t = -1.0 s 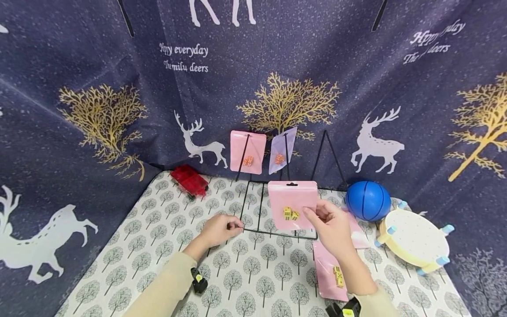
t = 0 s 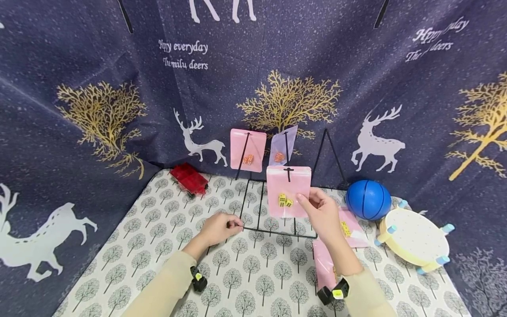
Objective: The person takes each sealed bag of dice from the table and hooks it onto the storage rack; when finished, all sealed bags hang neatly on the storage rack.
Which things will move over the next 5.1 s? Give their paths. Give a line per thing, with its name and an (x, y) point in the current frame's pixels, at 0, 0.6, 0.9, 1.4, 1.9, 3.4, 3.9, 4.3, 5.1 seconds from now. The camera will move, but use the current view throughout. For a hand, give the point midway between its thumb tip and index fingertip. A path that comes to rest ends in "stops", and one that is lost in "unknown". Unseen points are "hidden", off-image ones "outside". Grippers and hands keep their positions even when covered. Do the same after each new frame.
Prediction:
pink sealed bag of yellow dice: (288, 192) (286, 178) (285, 170) (285, 161) (285, 155) stops
pink sealed bag of yellow dice: (324, 267) (324, 267) (324, 267) (324, 267) (324, 267) (324, 267) (324, 267) (334, 271) (336, 278)
right hand: (299, 197) (294, 181) (293, 173) (293, 163) (292, 158) (321, 205) (341, 240) (344, 265) (343, 275)

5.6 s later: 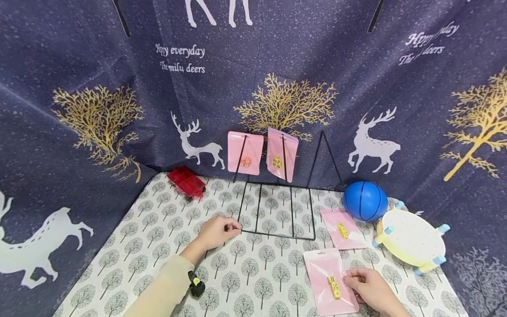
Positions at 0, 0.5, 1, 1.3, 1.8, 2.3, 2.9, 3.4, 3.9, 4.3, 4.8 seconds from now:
pink sealed bag of yellow dice: (330, 282) (328, 278) (330, 258) (334, 242) (342, 224) (341, 210) (338, 204) (332, 193) (328, 179) (323, 167) (321, 159)
right hand: (344, 279) (342, 273) (346, 259) (354, 250) (361, 233) (359, 219) (355, 212) (349, 201) (342, 184) (338, 171) (335, 163)

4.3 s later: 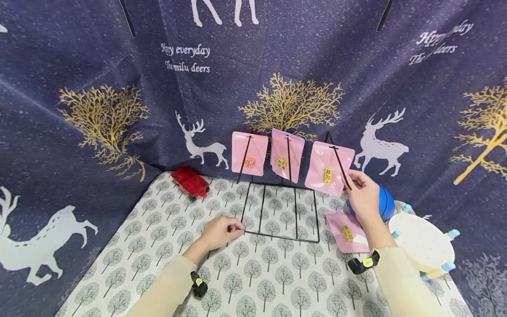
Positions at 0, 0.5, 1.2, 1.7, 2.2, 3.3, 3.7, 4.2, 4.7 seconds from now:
pink sealed bag of yellow dice: (329, 169) (326, 160) stops
right hand: (344, 173) (340, 165) (345, 178) (348, 197) (351, 220) (350, 237) (350, 239) (354, 233) (355, 237)

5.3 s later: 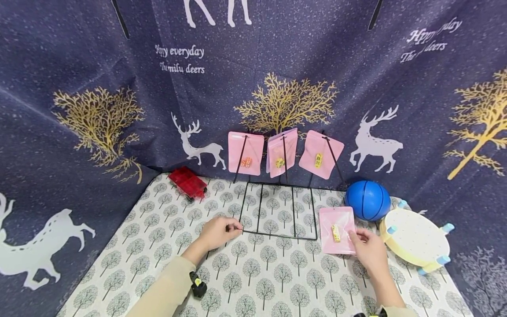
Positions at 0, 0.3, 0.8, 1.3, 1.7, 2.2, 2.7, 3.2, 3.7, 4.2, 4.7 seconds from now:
pink sealed bag of yellow dice: (337, 231) (336, 228) (337, 222) (336, 219) (342, 216) (345, 209) (341, 206) (335, 192) (329, 177) (324, 162) hidden
right hand: (352, 233) (350, 230) (352, 227) (356, 227) (362, 224) (362, 219) (358, 215) (350, 201) (341, 184) (336, 170) unknown

